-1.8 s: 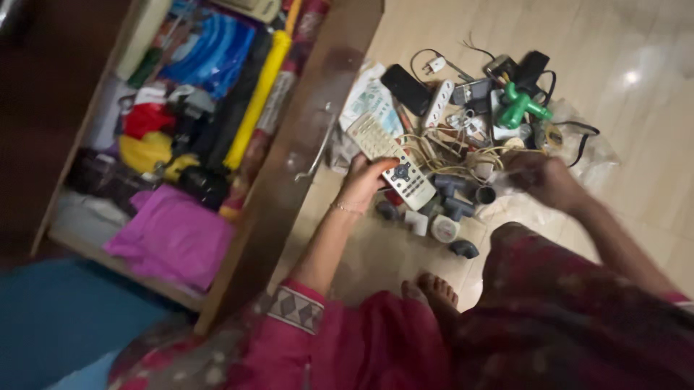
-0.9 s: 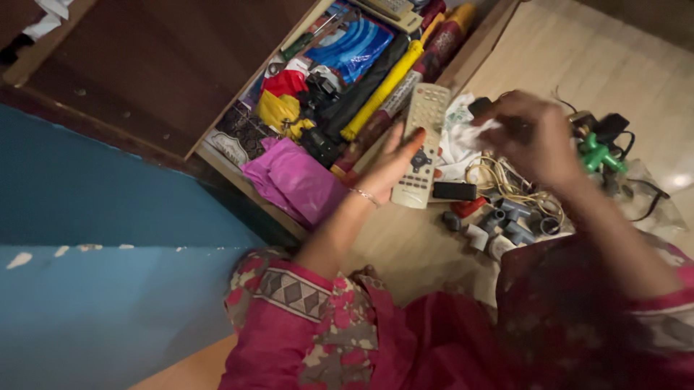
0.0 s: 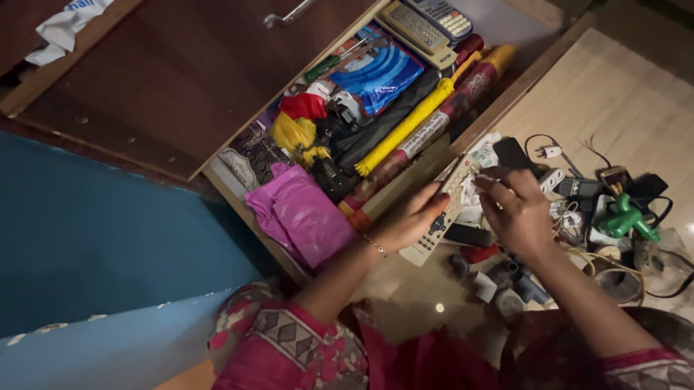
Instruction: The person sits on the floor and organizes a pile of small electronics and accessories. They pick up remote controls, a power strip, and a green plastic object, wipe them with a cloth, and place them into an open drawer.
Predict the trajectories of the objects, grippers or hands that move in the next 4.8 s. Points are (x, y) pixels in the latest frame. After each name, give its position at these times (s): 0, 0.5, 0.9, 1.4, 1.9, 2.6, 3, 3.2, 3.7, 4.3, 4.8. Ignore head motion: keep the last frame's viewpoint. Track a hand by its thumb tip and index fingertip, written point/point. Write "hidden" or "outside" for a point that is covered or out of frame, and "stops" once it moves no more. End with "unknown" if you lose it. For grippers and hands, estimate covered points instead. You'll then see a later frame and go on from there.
beige remote control: (440, 211) (440, 207) (438, 204) (433, 191) (430, 188) (429, 191) (438, 195) (429, 191) (425, 182) stops
small white wiping cloth: (472, 184) (481, 166) (455, 167) (457, 167) (453, 152) (447, 164) (473, 141) (437, 166) (437, 187) (426, 189) (426, 176)
left hand: (445, 200)/(448, 193) (445, 199)/(450, 184) (441, 195)/(439, 181) (425, 177)/(425, 192) (426, 178)/(431, 174) (427, 175)/(428, 181) (432, 185)/(436, 180) (424, 170)/(432, 173) (414, 165)/(417, 160) (417, 166)/(421, 166) (414, 166)/(420, 167)
right hand: (483, 196)/(478, 181) (491, 182)/(489, 170) (465, 184)/(463, 171) (458, 190)/(451, 177) (467, 166)/(460, 147) (456, 176)/(448, 159) (477, 146)/(480, 139) (443, 174)/(440, 167) (437, 201)/(423, 188) (425, 208)/(420, 197) (439, 185)/(427, 165)

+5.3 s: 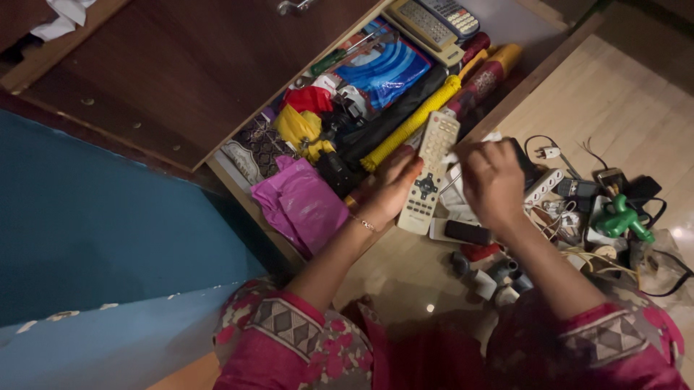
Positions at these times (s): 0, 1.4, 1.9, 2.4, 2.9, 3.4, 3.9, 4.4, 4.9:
beige remote control: (428, 173) (443, 174) (441, 165) (429, 154) (416, 151) (396, 146) (399, 143) (393, 138) (410, 143)
small white wiping cloth: (450, 158) (446, 189) (445, 185) (425, 188) (397, 198) (390, 199) (405, 204) (401, 199) (404, 197)
left hand: (418, 161)/(422, 156) (435, 168)/(440, 168) (434, 170)/(438, 148) (411, 157)/(415, 135) (386, 146)/(415, 133) (370, 135)/(400, 135) (403, 149)/(397, 128) (365, 133)/(394, 129) (385, 138)/(407, 129)
right hand: (463, 167)/(458, 154) (458, 199)/(452, 187) (457, 202)/(453, 184) (432, 213)/(420, 190) (421, 216)/(405, 194) (412, 219)/(392, 197) (419, 217)/(405, 197) (414, 212)/(400, 191) (412, 207)/(404, 189)

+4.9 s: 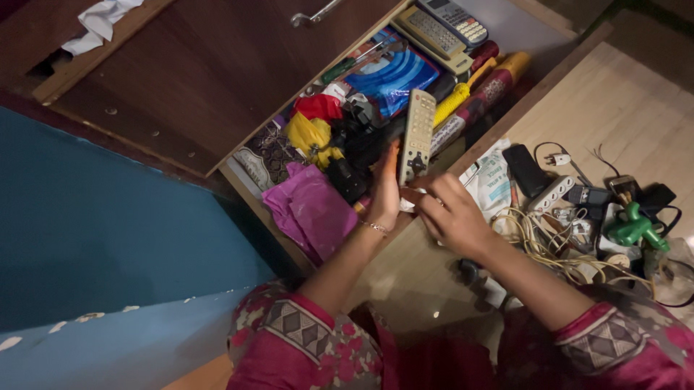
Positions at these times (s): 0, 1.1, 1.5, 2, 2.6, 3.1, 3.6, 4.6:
beige remote control: (415, 149) (412, 158) (419, 157) (430, 156) (430, 162) (423, 161) (430, 162) (438, 167)
small white wiping cloth: (409, 202) (417, 193) (415, 194) (423, 181) (426, 178) (426, 177) (441, 164) (456, 151)
left hand: (390, 144)/(412, 136) (393, 154)/(405, 148) (404, 157)/(414, 141) (414, 159)/(418, 145) (421, 160)/(423, 146) (420, 162)/(419, 145) (428, 171)/(424, 148) (437, 176)/(432, 151)
right hand: (417, 211)/(408, 193) (432, 204)/(420, 183) (431, 204)/(419, 183) (429, 189)/(425, 175) (437, 189)/(438, 172) (438, 186)/(434, 167) (454, 170)/(450, 153) (461, 156)/(459, 141)

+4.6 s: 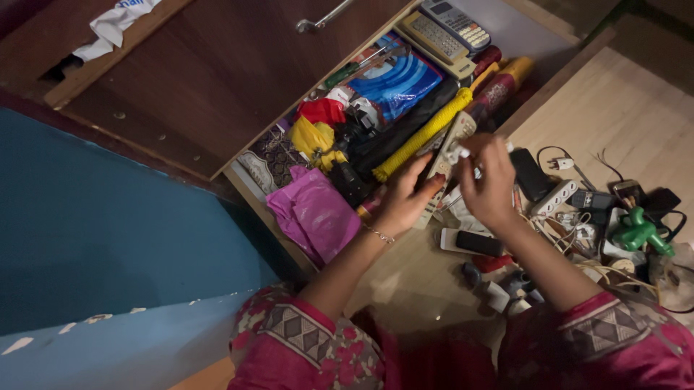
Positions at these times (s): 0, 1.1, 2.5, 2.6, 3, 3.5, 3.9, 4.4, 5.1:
beige remote control: (444, 169) (456, 171) (440, 148) (440, 153) (443, 151) (441, 150) (441, 145) (458, 162) (437, 138)
small white wiping cloth: (462, 154) (486, 132) (441, 169) (446, 159) (463, 139) (461, 136) (459, 140) (478, 125) (439, 164)
left hand: (442, 178)/(438, 153) (451, 186)/(443, 159) (437, 187)/(416, 148) (438, 186)/(416, 151) (446, 186)/(421, 146) (439, 183)/(419, 143) (438, 181)/(416, 137) (442, 197)/(435, 152) (433, 191)/(422, 128)
right hand: (467, 158)/(465, 143) (495, 144)/(496, 128) (450, 173)/(442, 155) (455, 167)/(449, 149) (470, 152)/(483, 150) (467, 154)/(473, 132) (469, 146)/(478, 142) (477, 133)/(485, 125) (437, 173)/(443, 158)

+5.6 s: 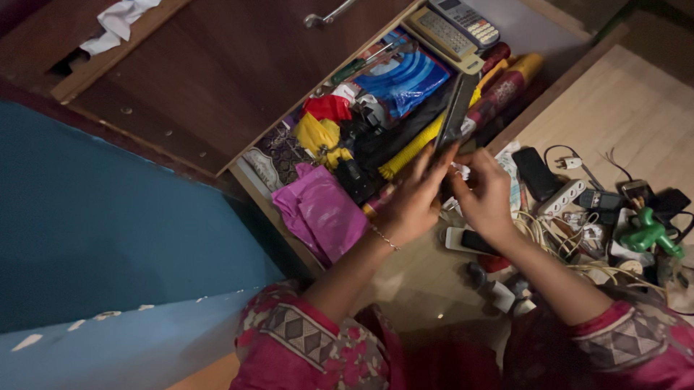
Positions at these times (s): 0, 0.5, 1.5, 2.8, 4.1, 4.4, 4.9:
beige remote control: (451, 130) (447, 125) (443, 151) (442, 150) (422, 144) (416, 133) (461, 31)
small white wiping cloth: (460, 171) (451, 176) (448, 168) (442, 179) hidden hidden hidden
left hand: (431, 196)/(453, 145) (440, 192)/(447, 144) (423, 173)/(424, 150) (428, 177)/(425, 140) (434, 173)/(439, 157) (426, 170)/(437, 155) (456, 191)/(443, 174)
right hand: (453, 172)/(457, 163) (450, 176)/(445, 168) (453, 178)/(452, 165) (446, 180)/(443, 167) (445, 149)/(427, 151) (440, 135)/(427, 143) (513, 39)/(489, 43)

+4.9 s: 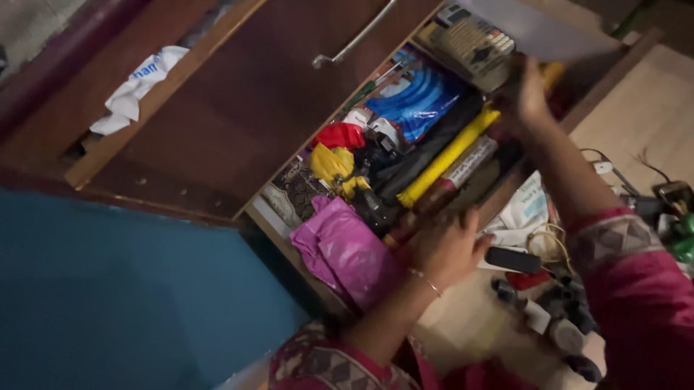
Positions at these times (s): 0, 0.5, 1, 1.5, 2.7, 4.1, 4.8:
beige remote control: (477, 54) (489, 17) (499, 16) hidden hidden hidden hidden
left hand: (487, 229)/(472, 211) (486, 235)/(470, 220) (475, 233)/(469, 217) (471, 241)/(468, 213) (476, 247)/(478, 213) (477, 245)/(465, 226) (480, 252)/(476, 217)
right hand: (534, 60)/(507, 64) outside/(523, 21) (505, 36)/(516, 21) (577, 176)/(579, 151) outside outside outside

